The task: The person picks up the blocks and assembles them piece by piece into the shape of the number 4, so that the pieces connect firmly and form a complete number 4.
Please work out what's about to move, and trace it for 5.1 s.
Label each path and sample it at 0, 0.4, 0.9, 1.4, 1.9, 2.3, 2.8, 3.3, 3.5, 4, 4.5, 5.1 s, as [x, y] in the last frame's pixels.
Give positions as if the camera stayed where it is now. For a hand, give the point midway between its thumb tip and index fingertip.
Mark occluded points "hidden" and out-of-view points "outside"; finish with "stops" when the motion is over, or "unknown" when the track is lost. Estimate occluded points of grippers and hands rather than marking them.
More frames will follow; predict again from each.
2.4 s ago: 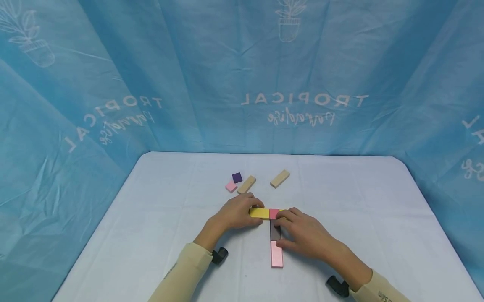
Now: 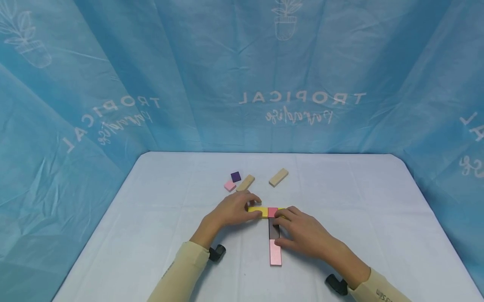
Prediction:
long natural wood block: [278, 177] [278, 177] [278, 177] [278, 177] [278, 177] [278, 177] [280, 176] [280, 177] [279, 177] [276, 180] [274, 184] [273, 190]
left hand: [255, 208] [257, 200] [260, 187] [265, 179] [269, 179] [269, 179] [273, 178] [276, 178] [274, 179] [274, 180] [272, 184] [272, 191]

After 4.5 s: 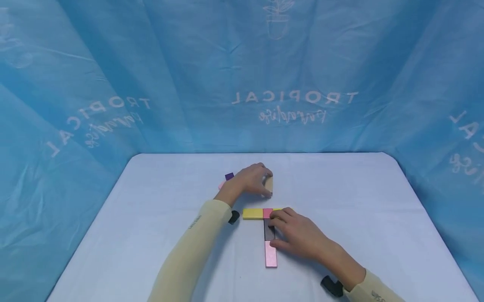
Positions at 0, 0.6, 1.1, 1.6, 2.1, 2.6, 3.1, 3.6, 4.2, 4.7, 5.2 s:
long natural wood block: [268, 185] [268, 191] [268, 194] stops
left hand: [266, 185] [266, 192] [266, 196] [266, 196] [264, 193] stops

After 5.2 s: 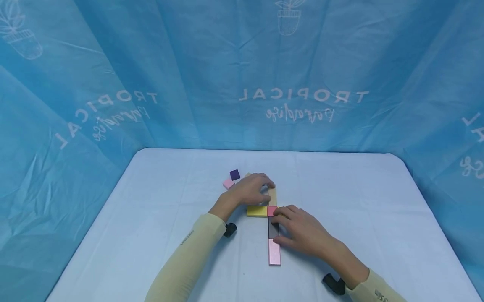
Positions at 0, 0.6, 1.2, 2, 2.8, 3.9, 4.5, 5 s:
left hand: [267, 192] [267, 191] [267, 192] [266, 192] [250, 176] [225, 184] stops

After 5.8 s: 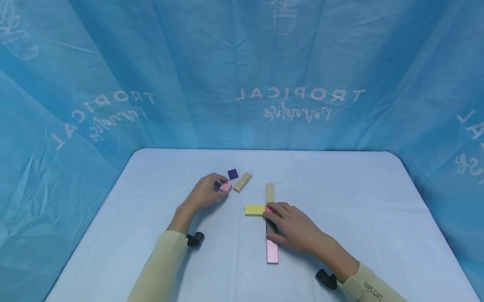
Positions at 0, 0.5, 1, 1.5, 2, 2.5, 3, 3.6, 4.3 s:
small light pink square block: [225, 187] [228, 193] [235, 200] [238, 203] stops
left hand: [223, 187] [226, 193] [232, 199] [235, 204] stops

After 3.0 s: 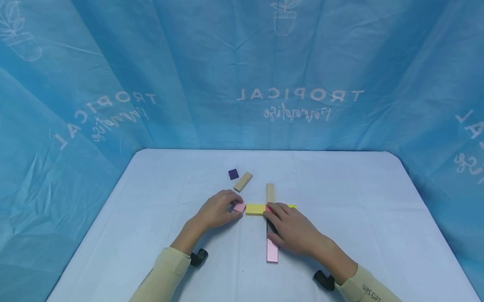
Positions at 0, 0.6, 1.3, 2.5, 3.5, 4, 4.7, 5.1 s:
left hand: [237, 207] [237, 207] [237, 206] [235, 191] [237, 207] [238, 208] [238, 208] [237, 193]

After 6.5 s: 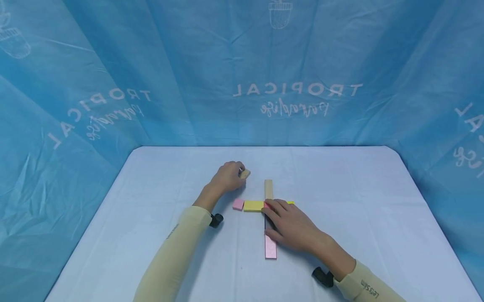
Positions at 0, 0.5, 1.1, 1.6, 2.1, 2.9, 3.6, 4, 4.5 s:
long natural wood block: [244, 175] [246, 176] [245, 180] [246, 182] [245, 185] [245, 186] stops

